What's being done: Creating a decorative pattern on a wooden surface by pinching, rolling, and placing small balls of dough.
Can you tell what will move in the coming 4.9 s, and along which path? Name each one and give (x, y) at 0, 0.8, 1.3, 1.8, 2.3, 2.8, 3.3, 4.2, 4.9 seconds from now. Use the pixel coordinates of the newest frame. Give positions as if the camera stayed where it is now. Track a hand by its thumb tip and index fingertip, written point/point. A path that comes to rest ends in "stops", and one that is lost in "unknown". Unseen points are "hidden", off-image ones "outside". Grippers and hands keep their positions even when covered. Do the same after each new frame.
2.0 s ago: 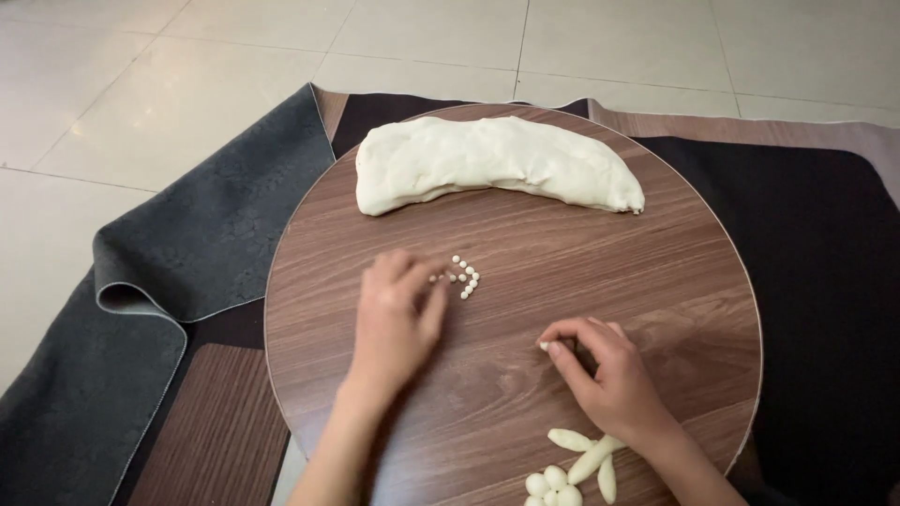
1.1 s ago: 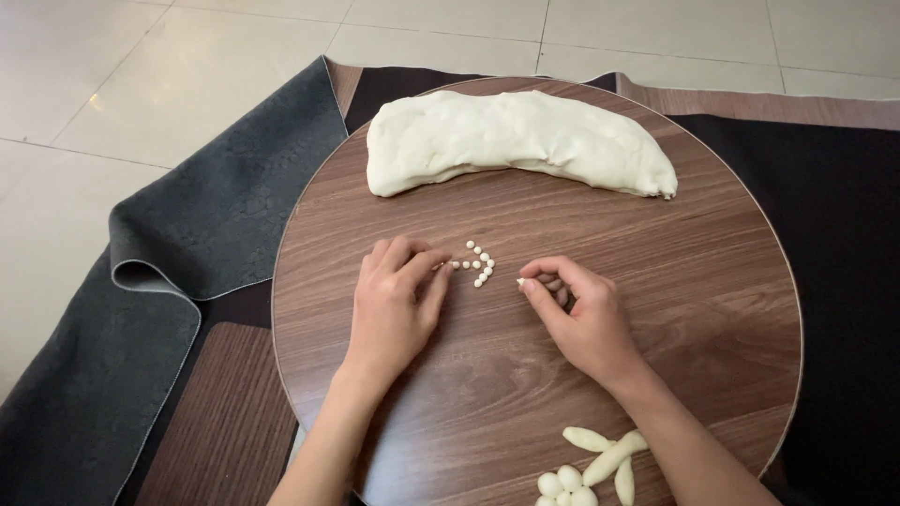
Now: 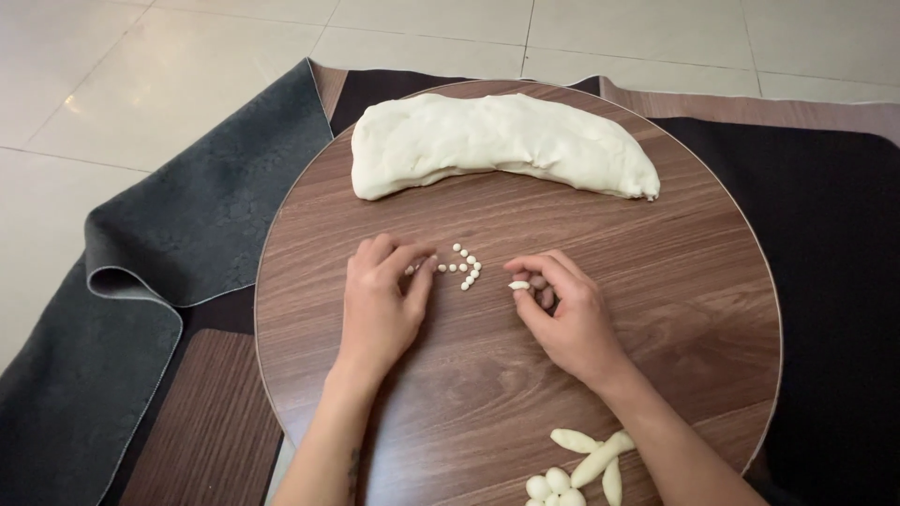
left hand: (432, 265)/(435, 256) (446, 255)/(448, 246) (442, 251)/(446, 247) (448, 295)/(454, 286) (456, 299)/(459, 293) (487, 270)/(487, 265) (485, 275)/(486, 266) (399, 259)/(403, 243) (485, 276)/(484, 268)
right hand: (519, 291)/(510, 269) (514, 289)/(507, 277) (514, 290)/(507, 276) (513, 289)/(508, 276) (512, 289)/(505, 275) (513, 308)/(502, 310) (516, 289)/(502, 275) (515, 293)/(496, 272) (512, 290)/(494, 274)

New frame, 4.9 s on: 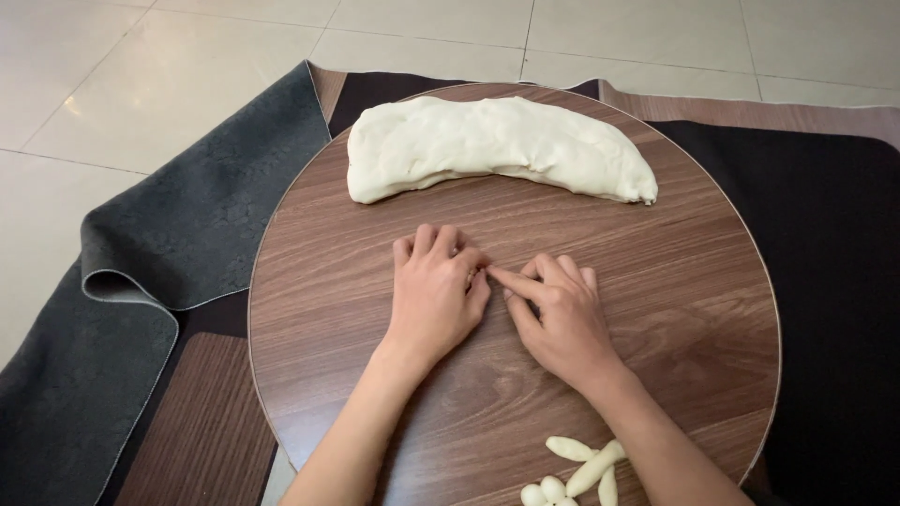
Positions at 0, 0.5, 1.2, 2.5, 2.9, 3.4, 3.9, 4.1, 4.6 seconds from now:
small dough lump: hidden hidden hidden hidden hidden (526, 358) (534, 366) (537, 370) (545, 378)
tiny dough ball: hidden hidden hidden hidden hidden hidden (511, 339) (515, 344) (558, 287)
left hand: (481, 281)/(480, 272) (483, 285)/(486, 268) (473, 266)/(479, 259) (517, 358)/(532, 351) (526, 363)/(537, 352) (518, 365)/(519, 361) (500, 345)/(508, 336) (505, 347)/(518, 342) (553, 288)/(565, 274)
right hand: (508, 295)/(490, 279) (510, 292)/(493, 278) (514, 291)/(496, 271) (521, 351)/(517, 329) (527, 340)/(516, 337) (527, 355)/(517, 356) (533, 375)/(529, 354) (528, 369)/(524, 354) (554, 336)/(550, 322)

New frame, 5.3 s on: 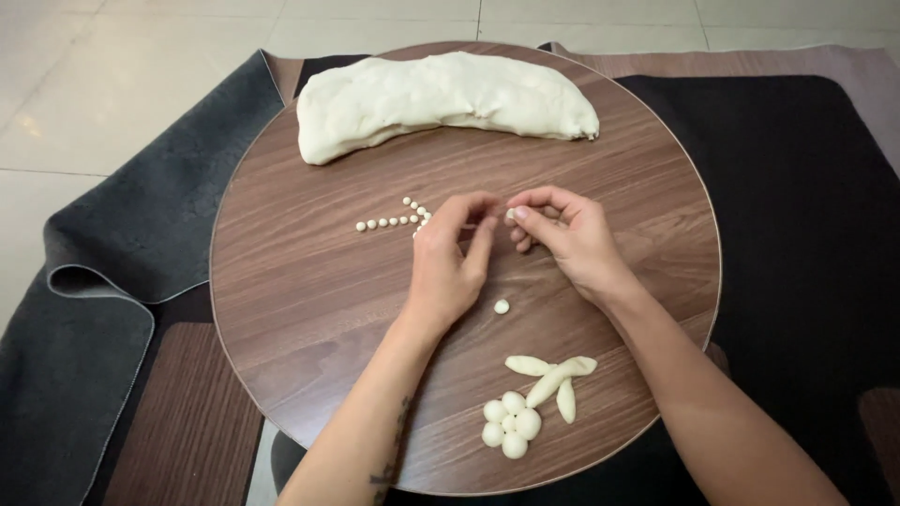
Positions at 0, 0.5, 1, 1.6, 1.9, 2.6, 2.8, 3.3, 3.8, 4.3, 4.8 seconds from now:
left hand: (494, 219)/(497, 198) (498, 225)/(507, 216) (496, 223)/(502, 217) (496, 229)/(502, 223) (492, 229)/(502, 222) (496, 227)/(497, 221) (504, 233)/(505, 222) stops

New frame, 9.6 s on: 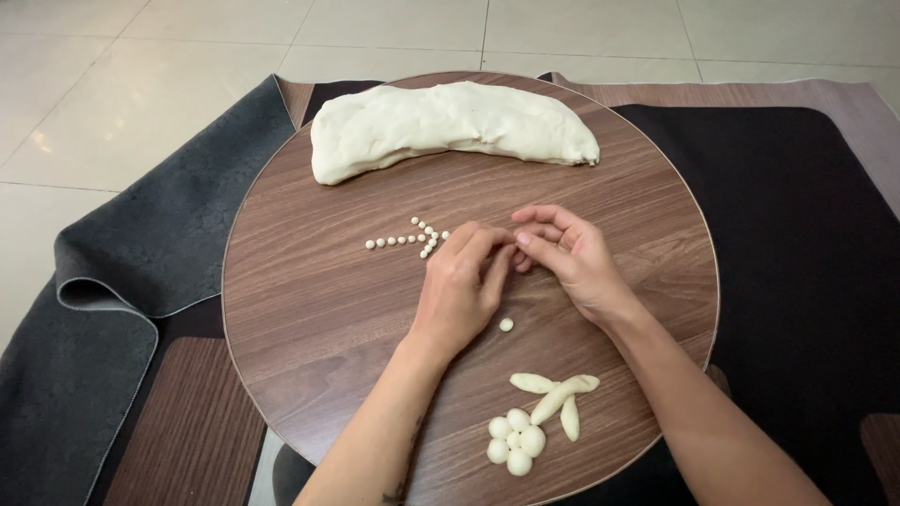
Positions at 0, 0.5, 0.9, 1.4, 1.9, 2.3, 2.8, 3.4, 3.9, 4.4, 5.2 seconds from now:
tiny dough ball: (515, 242) (513, 244) (514, 241) (513, 242) (515, 240) (513, 243) (513, 242) (487, 242) (456, 233) stops
left hand: (510, 248)/(513, 245) (506, 249)/(510, 245) (504, 248)/(508, 245) (506, 248)/(510, 243) (508, 246)/(513, 238) (502, 248)/(505, 245) (502, 249)/(507, 243) (334, 233)/(335, 215) (349, 256)/(349, 242) stops
right hand: (520, 238)/(517, 215) (519, 243)/(517, 212) (520, 241)/(519, 210) (519, 241)/(520, 210) (522, 235)/(519, 212) (520, 236)/(515, 214) (520, 239)/(517, 212) (492, 244)/(491, 217) (463, 236)/(456, 215) (461, 236)/(452, 233) (464, 232)/(454, 231)

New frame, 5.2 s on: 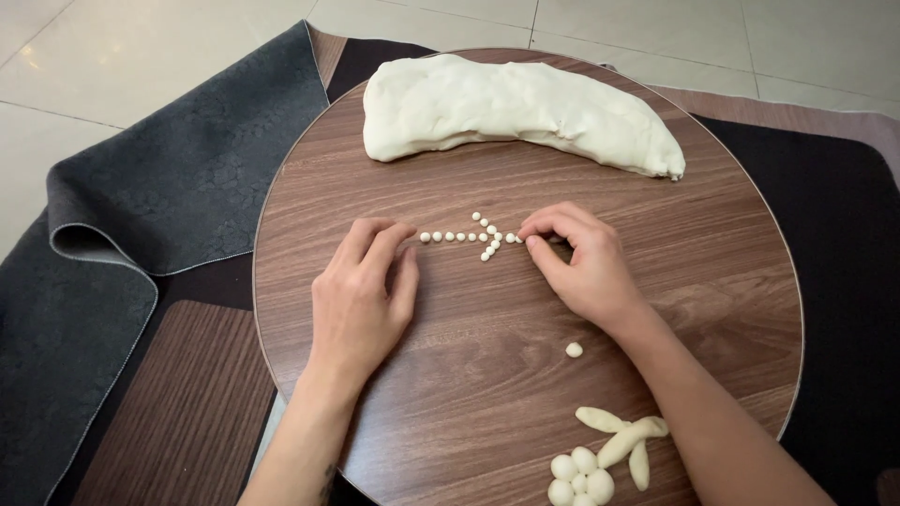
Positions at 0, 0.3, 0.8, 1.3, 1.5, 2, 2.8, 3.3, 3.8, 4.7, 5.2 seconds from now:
small dough lump: (574, 350) (574, 350) (574, 350) hidden hidden hidden (607, 265) (598, 262) hidden hidden hidden
left hand: (407, 251)/(416, 233) (406, 251)/(415, 232) (398, 248)/(409, 230) (585, 346)/(597, 325) (622, 283)/(629, 256) (603, 270)/(619, 249) (605, 273)/(603, 260) (598, 273)/(590, 264) (596, 271)/(595, 264) (572, 250)/(590, 236) (565, 248)/(586, 234)
right hand: (531, 238)/(522, 235) (535, 234)/(524, 232) (561, 216)/(548, 206) (574, 354)/(570, 340) (615, 268)/(608, 248) (599, 259)/(604, 223) (596, 256)/(601, 220) (599, 256)/(601, 226) (601, 257)/(603, 226) (561, 319)/(555, 288) (559, 323)/(565, 339)

